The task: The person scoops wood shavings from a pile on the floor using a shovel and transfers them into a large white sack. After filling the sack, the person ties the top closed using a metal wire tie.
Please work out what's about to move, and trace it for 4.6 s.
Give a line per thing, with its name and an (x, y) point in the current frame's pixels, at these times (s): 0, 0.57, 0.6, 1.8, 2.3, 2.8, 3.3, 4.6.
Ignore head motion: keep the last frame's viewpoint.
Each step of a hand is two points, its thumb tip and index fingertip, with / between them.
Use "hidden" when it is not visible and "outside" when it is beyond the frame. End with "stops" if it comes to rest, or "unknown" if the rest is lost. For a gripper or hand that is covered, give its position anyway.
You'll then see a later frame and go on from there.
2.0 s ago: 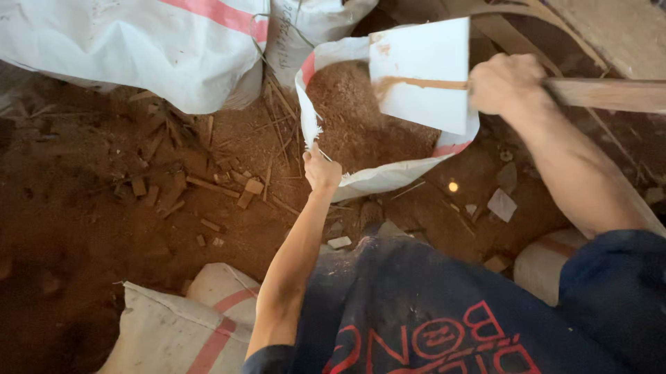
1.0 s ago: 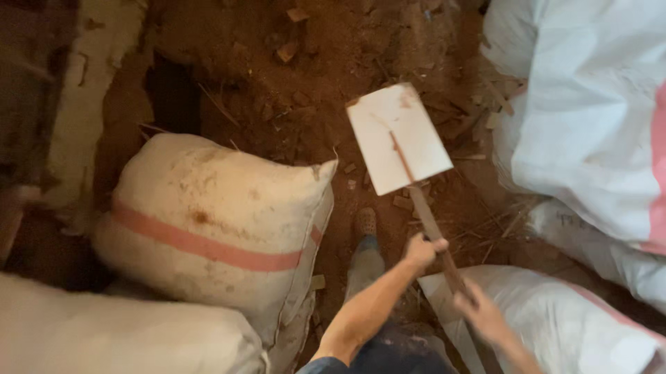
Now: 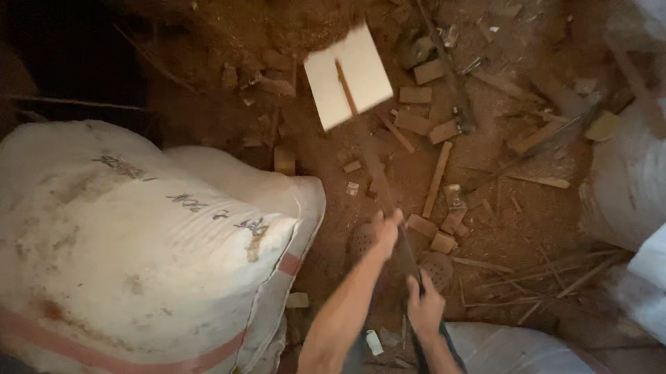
shovel with white blade and wooden handle: (356, 116) (358, 111) (356, 109) (329, 54) (319, 71) (304, 78) (420, 35) outside
left hand: (399, 213)/(394, 210) (402, 209)/(393, 213) (401, 206)/(390, 208) (371, 131)/(362, 134) (368, 149)/(367, 156) (382, 190)/(364, 186) (552, 305)/(522, 279) outside
right hand: (413, 280)/(424, 273) (412, 273)/(416, 278) (411, 267)/(417, 272) (379, 202)/(395, 194) (386, 226)/(398, 221) (417, 251)/(424, 243) (431, 113)/(474, 85) outside

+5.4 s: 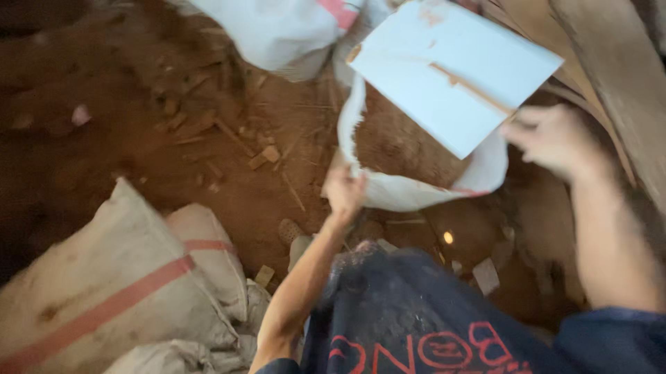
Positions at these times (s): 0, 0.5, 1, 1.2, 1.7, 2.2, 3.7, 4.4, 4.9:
shovel with white blade and wooden handle: (479, 96) (211, 145) (145, 160) (137, 146) (143, 117) (170, 135) (123, 165) (43, 106) (80, 24)
open white sack with frayed rim: (421, 145) (430, 124) stops
left hand: (363, 176)/(353, 163) (276, 175)/(273, 170) (195, 165)/(199, 168) (201, 146)/(208, 148) (204, 114)/(207, 131) (215, 129)/(219, 144) (159, 152)/(164, 160) (115, 93)/(127, 106) (184, 56)/(186, 71)
right hand: (504, 134)/(507, 122) (246, 156)/(249, 148) (253, 183)/(258, 168) (238, 157)/(243, 143) (218, 124)/(228, 120) (247, 148)/(259, 141) (210, 159)/(217, 148) (98, 94)/(104, 90) (110, 40)/(119, 34)

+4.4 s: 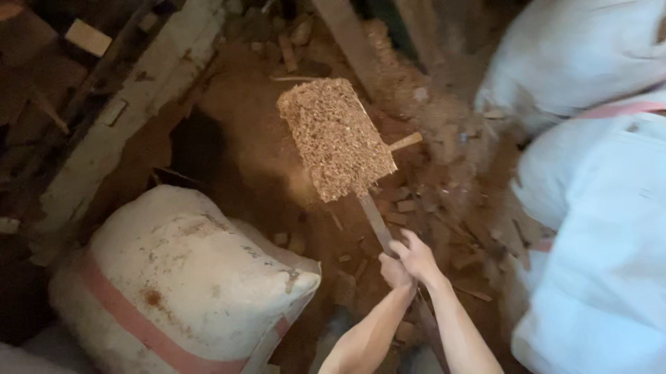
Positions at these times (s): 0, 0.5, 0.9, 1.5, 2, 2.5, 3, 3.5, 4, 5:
shovel with white blade and wooden handle: (356, 182) (478, 250) outside outside outside outside outside (348, 295) (364, 293) (333, 247)
left hand: (404, 246)/(393, 252) outside outside outside outside outside outside (383, 352)/(365, 350) (412, 349)/(399, 351) (367, 290)/(355, 296)
right hand: (395, 243)/(401, 231) (479, 308)/(489, 298) outside outside outside outside outside outside outside (387, 342)/(399, 340)

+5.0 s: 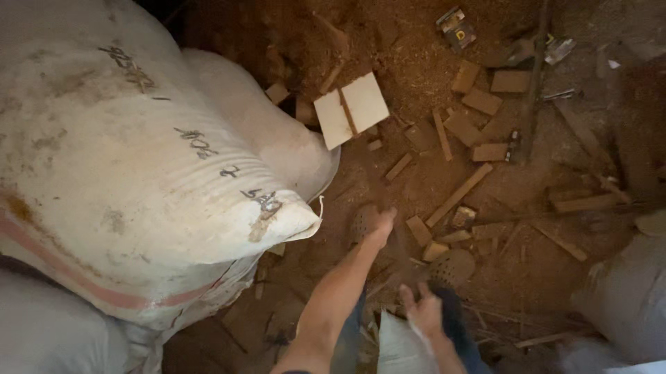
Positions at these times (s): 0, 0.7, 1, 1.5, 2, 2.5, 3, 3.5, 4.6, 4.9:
shovel with white blade and wooden handle: (356, 135) (348, 108) (326, 79) (306, 78) outside outside outside outside outside outside
open white sack with frayed rim: (401, 348) (401, 348) (401, 348) (401, 348) (401, 348) (401, 348) (401, 348) (401, 348) outside outside
left hand: (394, 211)/(376, 209) (389, 167)/(384, 174) (372, 136)/(366, 143) (358, 143)/(345, 149) (371, 152)/(350, 152) outside/(522, 370) outside outside outside outside
right hand: (404, 289)/(423, 284) (404, 249)/(425, 238) (387, 215)/(405, 209) (382, 226)/(398, 216) (385, 264)/(399, 250) (573, 364)/(608, 306) outside outside outside outside

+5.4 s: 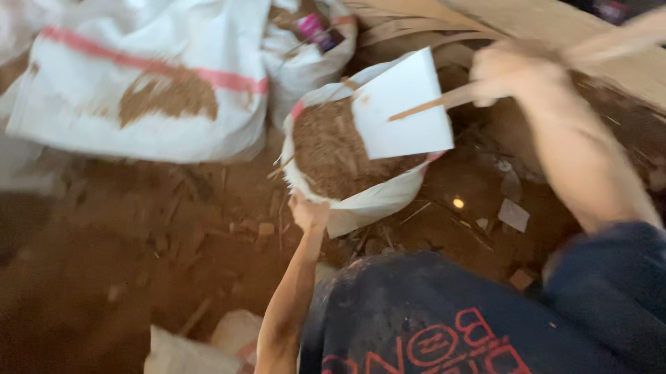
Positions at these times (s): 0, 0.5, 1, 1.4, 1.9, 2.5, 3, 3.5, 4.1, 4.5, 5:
shovel with white blade and wooden handle: (437, 103) (321, 109) (228, 255) (182, 306) (146, 294) (181, 287) (156, 303) (154, 316) (132, 328) (110, 319) (49, 297)
open white sack with frayed rim: (354, 151) (384, 129) stops
left hand: (323, 202)/(296, 188) (332, 203)/(318, 197) (248, 241)/(261, 243) (201, 281)/(215, 286) (189, 256)/(202, 258) (210, 250)/(221, 258) (198, 264)/(207, 267) (194, 282)/(204, 286) (169, 296)/(181, 300) (167, 282)/(174, 294) (135, 250)/(144, 258)
right hand: (481, 102)/(485, 84) (377, 140)/(381, 127) (272, 252)/(263, 234) (239, 265)/(240, 253) (192, 258)/(195, 255) (237, 242)/(247, 230) (210, 258)/(216, 246) (224, 273)/(226, 263) (214, 279)/(210, 276) (201, 272)/(204, 263) (74, 295)/(79, 286)

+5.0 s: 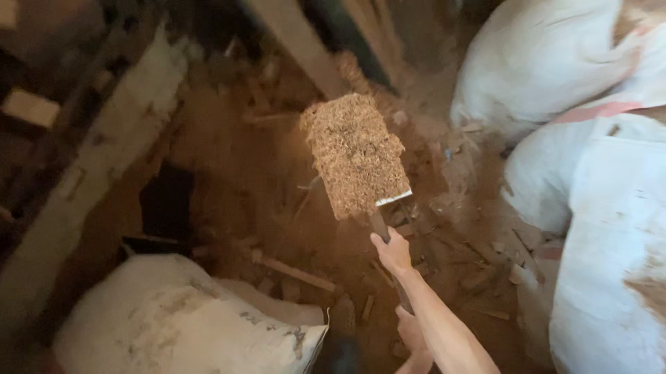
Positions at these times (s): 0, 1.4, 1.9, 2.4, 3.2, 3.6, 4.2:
shovel with white blade and wooden handle: (368, 195) outside outside outside outside outside outside
left hand: (435, 308)/(418, 305) outside outside outside outside outside outside
right hand: (373, 235)/(381, 227) outside outside unknown

